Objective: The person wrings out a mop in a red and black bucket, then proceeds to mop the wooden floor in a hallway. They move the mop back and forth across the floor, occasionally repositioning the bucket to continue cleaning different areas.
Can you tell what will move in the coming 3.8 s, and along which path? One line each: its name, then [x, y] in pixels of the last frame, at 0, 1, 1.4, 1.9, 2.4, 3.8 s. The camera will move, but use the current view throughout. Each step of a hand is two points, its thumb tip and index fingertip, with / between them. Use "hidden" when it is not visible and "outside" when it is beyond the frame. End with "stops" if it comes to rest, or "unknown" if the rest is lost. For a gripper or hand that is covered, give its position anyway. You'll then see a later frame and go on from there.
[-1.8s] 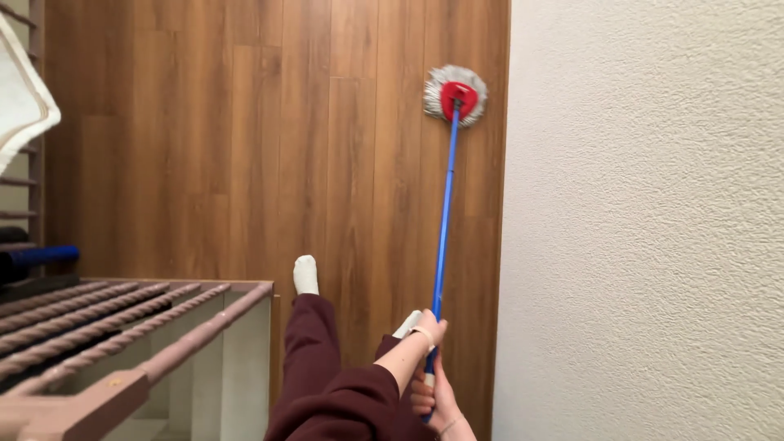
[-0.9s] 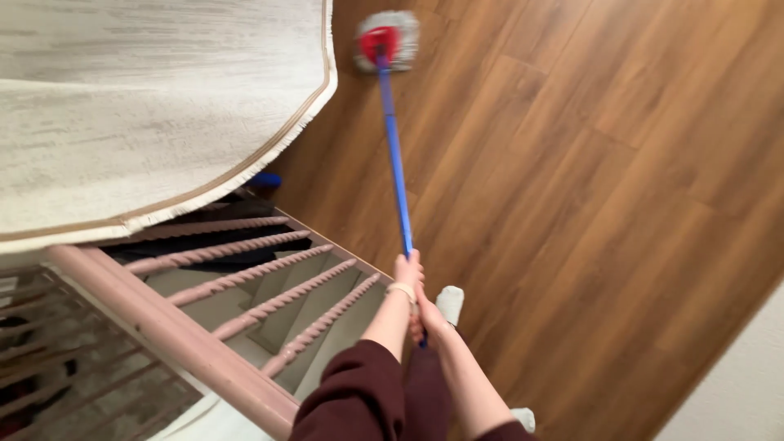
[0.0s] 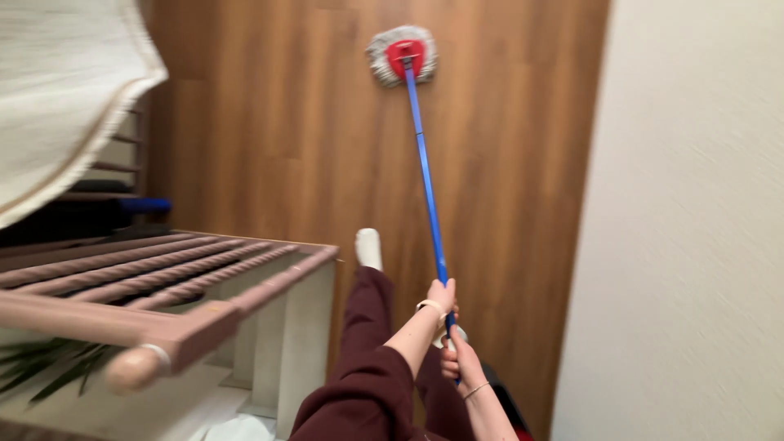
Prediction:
blue-handled mop with red head: [428, 181] [309, 151] [201, 154] [288, 164] [508, 230] [213, 158]
left hand: [449, 276]/[447, 287] [359, 229]/[366, 237] [268, 193]/[250, 193] [344, 238]/[322, 229] [498, 340]/[483, 299] [268, 191]/[268, 201]
right hand: [450, 322]/[446, 342] [355, 257]/[360, 288] [253, 205]/[258, 216] [341, 277]/[339, 288] [494, 385]/[483, 391] [267, 214]/[271, 224]

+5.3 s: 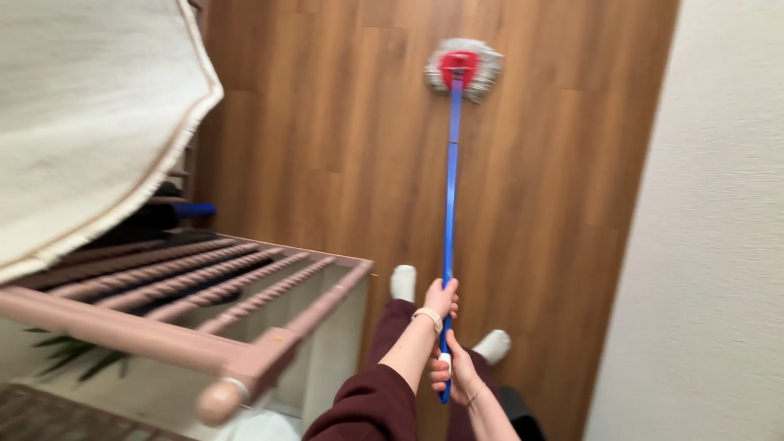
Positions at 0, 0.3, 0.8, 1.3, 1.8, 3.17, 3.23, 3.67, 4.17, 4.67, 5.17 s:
blue-handled mop with red head: [451, 202] [331, 198] [393, 233] [583, 303] [511, 245] [486, 240] [518, 259] [568, 308] [349, 210] [266, 203] [465, 206]
left hand: [454, 279]/[451, 287] [366, 258]/[364, 271] [421, 305]/[421, 316] [569, 402]/[565, 406] [514, 310]/[508, 323] [496, 301]/[486, 300] [519, 323]/[500, 313] [565, 400]/[556, 398] [386, 257]/[390, 269] [300, 228]/[297, 230] [470, 273]/[453, 254]
right hand: [448, 329]/[440, 356] [373, 303]/[373, 328] [438, 368]/[436, 387] outside [505, 401]/[500, 429] [501, 378]/[485, 392] [519, 403]/[505, 415] outside [412, 310]/[414, 340] [316, 267]/[327, 278] [459, 343]/[453, 356]

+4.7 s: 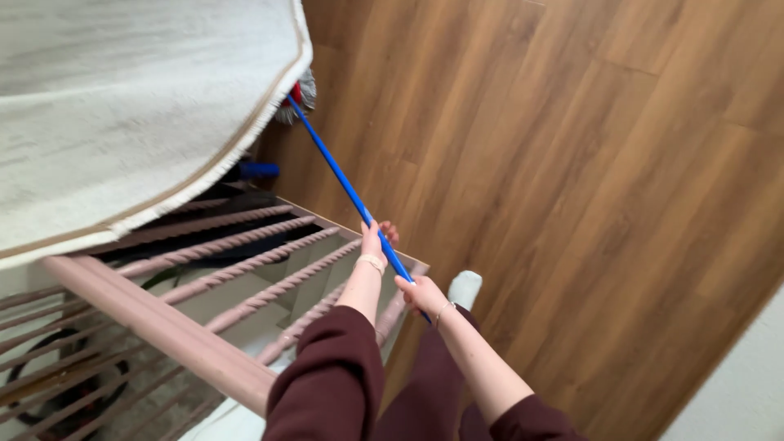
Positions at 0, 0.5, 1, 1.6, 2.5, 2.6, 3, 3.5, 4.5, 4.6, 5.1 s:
blue-handled mop with red head: [349, 190] [582, 254] [681, 347] [394, 144] [543, 298] [597, 342] [657, 407] [434, 256] [656, 408] [679, 421] [587, 279]
left hand: [376, 220]/[371, 218] [563, 327]/[545, 296] [641, 422]/[632, 391] [414, 202]/[400, 192] [538, 368]/[520, 331] [576, 412]/[561, 370] outside [445, 313]/[447, 325] outside outside [562, 345]/[554, 354]
right hand: [393, 276]/[401, 289] [535, 404]/[525, 416] outside [413, 262]/[414, 288] [514, 440]/outside outside outside [447, 394]/[444, 421] outside outside [531, 424]/outside

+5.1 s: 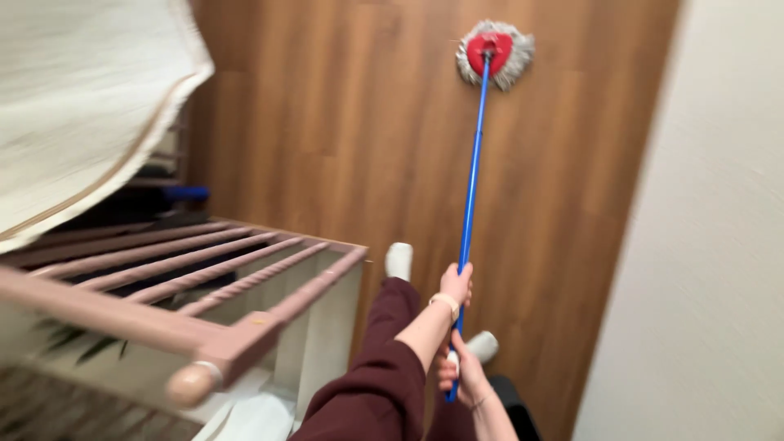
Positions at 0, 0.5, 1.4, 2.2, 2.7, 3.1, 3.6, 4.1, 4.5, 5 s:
blue-handled mop with red head: [472, 198] [249, 140] [479, 233] [455, 245] [246, 175] [291, 179] [508, 293] [545, 330] [385, 201] [255, 201]
left hand: [470, 263]/[467, 273] [290, 180]/[297, 191] [487, 300]/[484, 312] [463, 318]/[461, 330] [284, 205]/[295, 212] [344, 226]/[350, 236] [512, 366]/[505, 373] [533, 405]/[524, 410] [410, 262]/[410, 270] [303, 227]/[309, 235]
right hand: [453, 330]/[448, 354] [290, 215]/[302, 236] [485, 375]/[477, 396] [454, 393]/[449, 421] [295, 242]/[312, 264] [369, 279]/[376, 301] outside outside [408, 331]/[409, 358] [312, 265]/[322, 281]

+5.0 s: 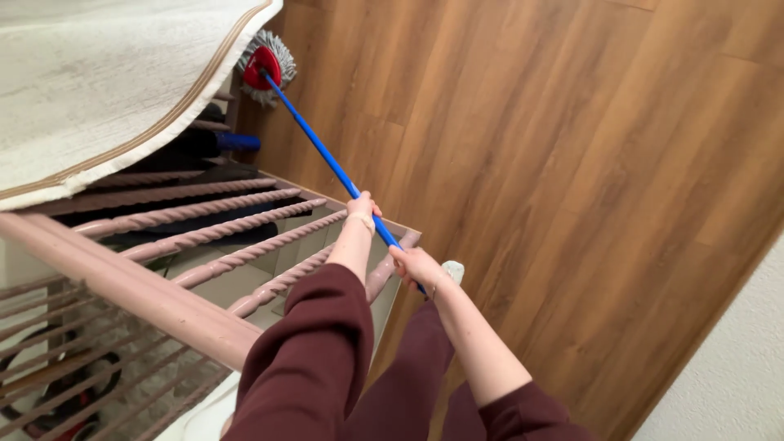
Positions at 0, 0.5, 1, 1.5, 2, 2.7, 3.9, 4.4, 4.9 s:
blue-handled mop with red head: [330, 159] [533, 197] [685, 310] [485, 133] [381, 174] [633, 369] [346, 199] [501, 314] [637, 427]
left hand: [370, 193]/[376, 203] [522, 259]/[519, 264] [622, 369]/[610, 374] [479, 204]/[476, 216] [397, 229]/[402, 239] [585, 417]/[578, 415] [407, 254]/[385, 248] [514, 420]/[494, 380] outside
right hand: [388, 246]/[396, 264] [524, 349]/[514, 362] [573, 437]/outside [459, 279]/[454, 297] [419, 300]/[425, 320] outside [416, 286]/[428, 310] outside outside

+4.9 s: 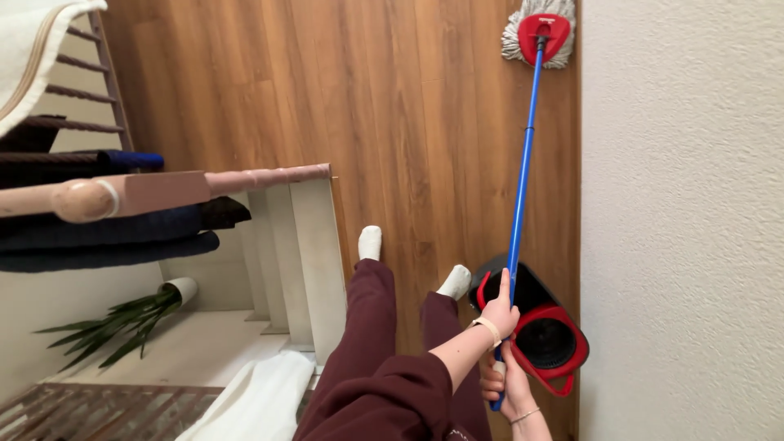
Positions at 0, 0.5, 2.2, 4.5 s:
blue-handled mop with red head: [522, 196] [368, 155] [429, 177] [520, 127]
left hand: [512, 305]/[502, 267] [387, 254]/[375, 225] [456, 209]/[455, 219] [397, 193]/[399, 191]
right hand: [505, 337]/[491, 360] [395, 289]/[392, 318] [518, 338]/[520, 362] [508, 262]/[508, 262]

